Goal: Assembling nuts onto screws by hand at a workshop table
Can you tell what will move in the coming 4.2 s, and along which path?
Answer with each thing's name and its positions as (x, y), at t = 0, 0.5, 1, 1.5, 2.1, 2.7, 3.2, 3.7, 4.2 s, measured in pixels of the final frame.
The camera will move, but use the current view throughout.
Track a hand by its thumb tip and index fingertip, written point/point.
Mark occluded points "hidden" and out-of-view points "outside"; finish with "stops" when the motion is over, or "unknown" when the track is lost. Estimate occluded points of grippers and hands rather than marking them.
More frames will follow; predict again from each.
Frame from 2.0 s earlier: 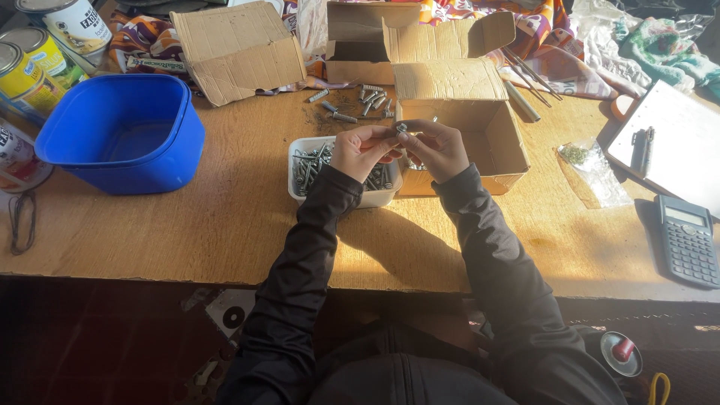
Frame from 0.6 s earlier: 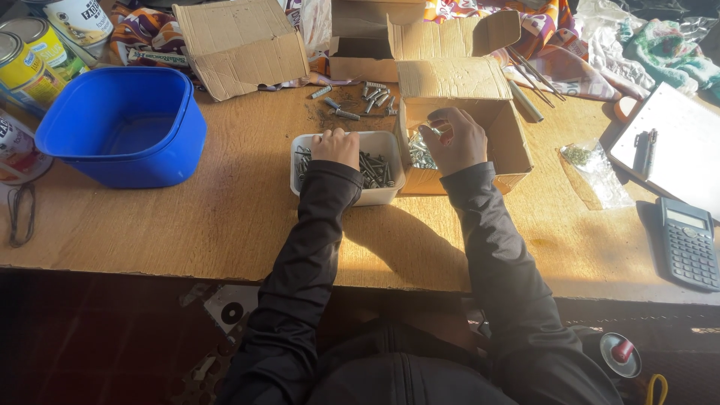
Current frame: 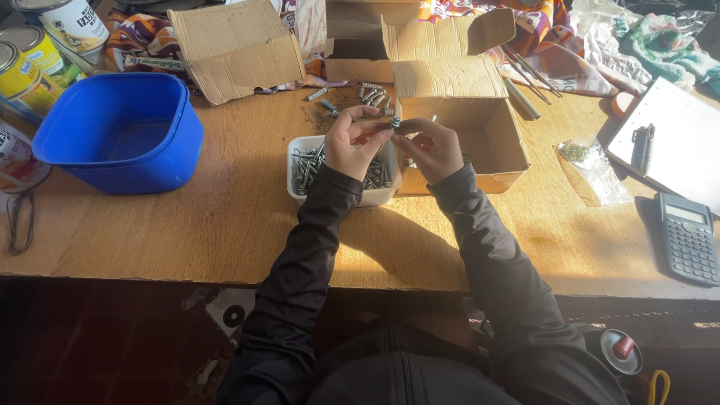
metal screw with nut: (386, 123) (408, 125) (409, 128) (402, 120) (428, 131) hidden hidden hidden hidden
metal screw with nut: hidden hidden hidden hidden hidden hidden (385, 131) (404, 125) (407, 127)
left hand: (395, 132)/(378, 112) (409, 138)/(410, 141) (408, 143)/(414, 146) (402, 136)/(408, 137) (348, 153)/(351, 148) (344, 158)/(346, 157) (381, 128)/(380, 124) (404, 139)/(397, 129) (409, 146)/(408, 145)
right hand: (393, 137)/(396, 128) (409, 123)/(406, 117) (413, 121)/(403, 116) (414, 124)/(404, 118) (425, 139)/(435, 136) (418, 137)/(430, 136) (395, 141)/(400, 136) (403, 132)/(404, 129) (405, 131)/(405, 130)

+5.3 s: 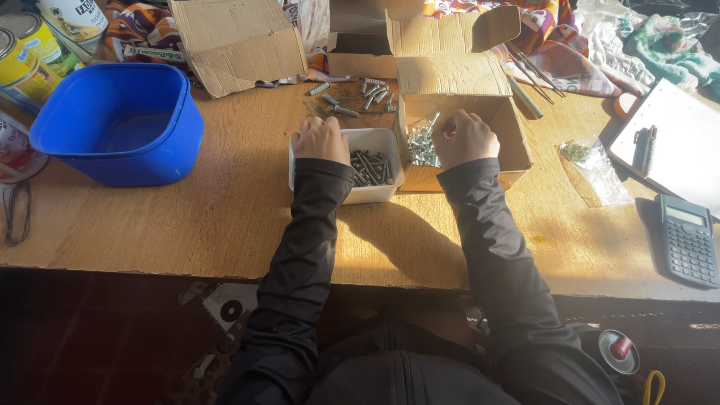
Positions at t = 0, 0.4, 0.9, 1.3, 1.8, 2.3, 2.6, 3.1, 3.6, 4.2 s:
metal screw with nut: hidden hidden hidden hidden (379, 126) (404, 126) (407, 129) (408, 131) (407, 127) hidden
left hand: (345, 136)/(337, 133) (342, 142)/(333, 144) (353, 146)/(343, 148) (357, 148)/(346, 150) (381, 133)/(381, 128) (405, 142)/(403, 131) (411, 145)/(404, 135) (417, 151)/(408, 140) (415, 148)/(406, 135) (360, 163)/(364, 158)
right hand: (438, 129)/(445, 133) (428, 127)/(438, 133) (421, 130)/(430, 134) (420, 133)/(427, 136) (404, 136)/(409, 134) (406, 127)/(406, 130) (405, 127)/(406, 128) (406, 131)/(407, 129) (403, 134)/(406, 131) (432, 135)/(440, 133)

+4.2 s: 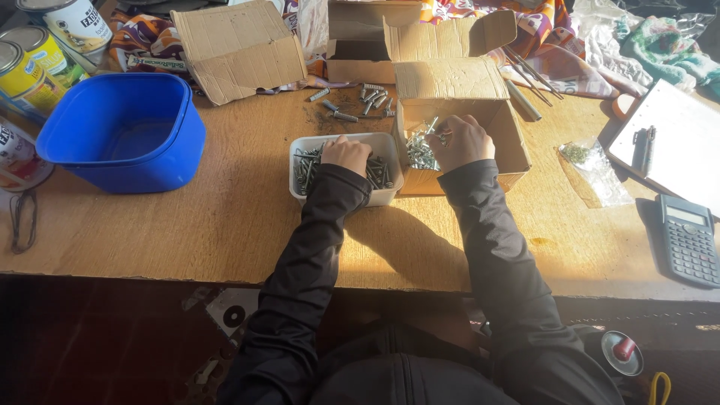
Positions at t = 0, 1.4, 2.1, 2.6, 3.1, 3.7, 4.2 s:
metal screw with nut: hidden hidden hidden hidden (361, 147) (381, 125) (408, 119)
left hand: (361, 166)/(364, 161) (407, 145)/(398, 132) (408, 146)/(400, 131) (357, 156)/(357, 152) (365, 151)/(367, 139) (392, 131)/(385, 113) (405, 146)/(406, 141)
right hand: (431, 138)/(439, 135) (410, 127)/(408, 127) (417, 118)/(412, 121) (420, 134)/(429, 134) (405, 139)/(410, 138) (391, 139)/(396, 131) (402, 128)/(403, 124)

